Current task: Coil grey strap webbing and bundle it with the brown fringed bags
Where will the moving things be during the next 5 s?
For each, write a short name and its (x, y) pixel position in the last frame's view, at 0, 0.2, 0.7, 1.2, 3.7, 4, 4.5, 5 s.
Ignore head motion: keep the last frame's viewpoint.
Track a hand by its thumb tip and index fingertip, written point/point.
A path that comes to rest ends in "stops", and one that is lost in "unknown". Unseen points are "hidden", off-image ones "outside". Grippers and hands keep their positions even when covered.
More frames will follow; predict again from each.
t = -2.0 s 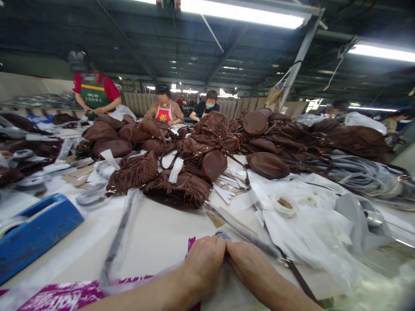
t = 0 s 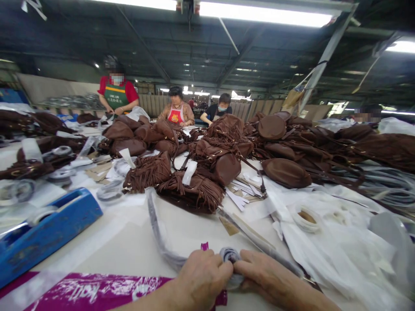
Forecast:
grey strap webbing: (229, 257) (224, 252) (220, 249) (222, 252) (213, 247) (205, 241) (194, 230) (187, 229)
left hand: (221, 285)/(225, 278) (222, 280)/(226, 277) (216, 276)/(220, 273) (209, 288)/(223, 267) (209, 259)/(208, 253) (202, 259)/(198, 251) (194, 254)/(190, 247) (186, 251)/(183, 246)
right hand: (240, 281)/(236, 281) (240, 274)/(232, 274) (236, 263)/(229, 265) (235, 262)/(229, 264) unknown

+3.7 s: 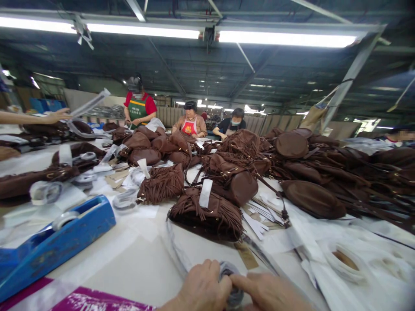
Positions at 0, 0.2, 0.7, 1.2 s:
grey strap webbing: (230, 281) (221, 271) (208, 255) (200, 252)
left hand: (225, 295)/(223, 287) (216, 294)/(212, 283) (208, 285)/(203, 276) (198, 279)/(196, 273)

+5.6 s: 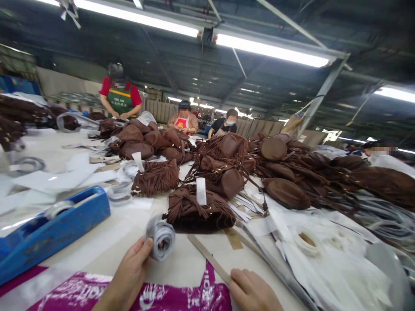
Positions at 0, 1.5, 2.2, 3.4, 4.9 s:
brown and white paper strip: hidden (179, 255) (170, 248) (153, 245) (145, 233)
left hand: (156, 236)/(162, 234) (159, 239)/(165, 241) (164, 243)/(168, 241) (153, 251)/(157, 247) (151, 254)/(158, 252)

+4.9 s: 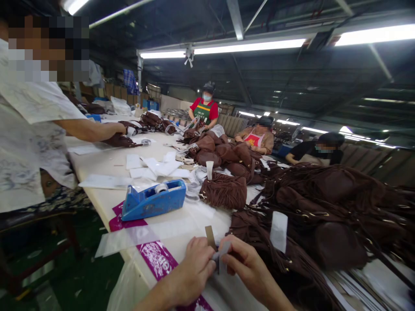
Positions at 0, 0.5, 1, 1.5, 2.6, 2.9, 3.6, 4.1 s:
grey strap webbing: (219, 257) (223, 249) (217, 248) (224, 258) (218, 255) (220, 259) (219, 258) (221, 249)
brown and white paper strip: (211, 239) (228, 245) (228, 242) (231, 237) (220, 236) (222, 241) (221, 250) (226, 266)
left hand: (213, 264)/(219, 268) (218, 263)/(226, 263) (219, 254)/(218, 253) (229, 250)/(226, 251) (214, 250)/(219, 256) (216, 251)/(223, 255) (214, 251)/(215, 261) (215, 255)/(219, 262)
right hand: (223, 257)/(226, 265) (225, 249)/(231, 259) (227, 243)/(231, 254) (226, 240)/(229, 250) (218, 242)/(221, 254) (219, 247)/(220, 254) (223, 247)/(219, 254) (229, 261)/(223, 267)

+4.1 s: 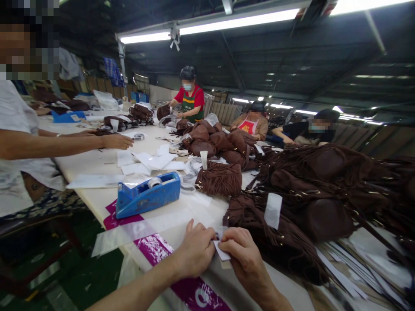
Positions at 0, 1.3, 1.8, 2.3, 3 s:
grey strap webbing: (217, 236) (215, 235) (217, 235) (216, 228) (218, 236)
brown and white paper strip: (222, 251) (219, 246) (218, 247) (219, 235) (220, 241)
left hand: (212, 242)/(216, 247) (220, 233)/(209, 237) (217, 236)/(210, 240) (219, 224)/(212, 231) (223, 234)/(215, 240)
right hand: (225, 246)/(220, 253) (216, 258)/(215, 252) (225, 255)/(220, 265) (235, 258)/(236, 272) (223, 244)/(224, 255)

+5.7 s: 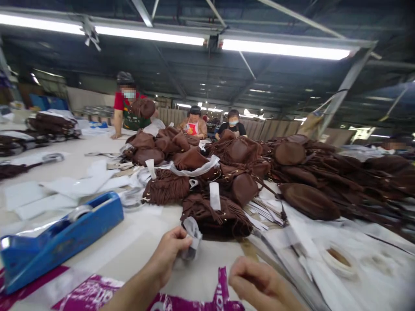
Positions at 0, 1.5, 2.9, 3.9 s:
grey strap webbing: (191, 238) (189, 246) (191, 250) (193, 257)
brown and white paper strip: (194, 244) (193, 249) (195, 255) (198, 256)
left hand: (197, 240)/(187, 244) (194, 244)/(185, 249) (194, 260)/(187, 257) (182, 261)/(188, 259)
right hand: (223, 274)/(229, 289) (200, 251)/(204, 255) (201, 249)/(202, 264) (204, 247)/(205, 261)

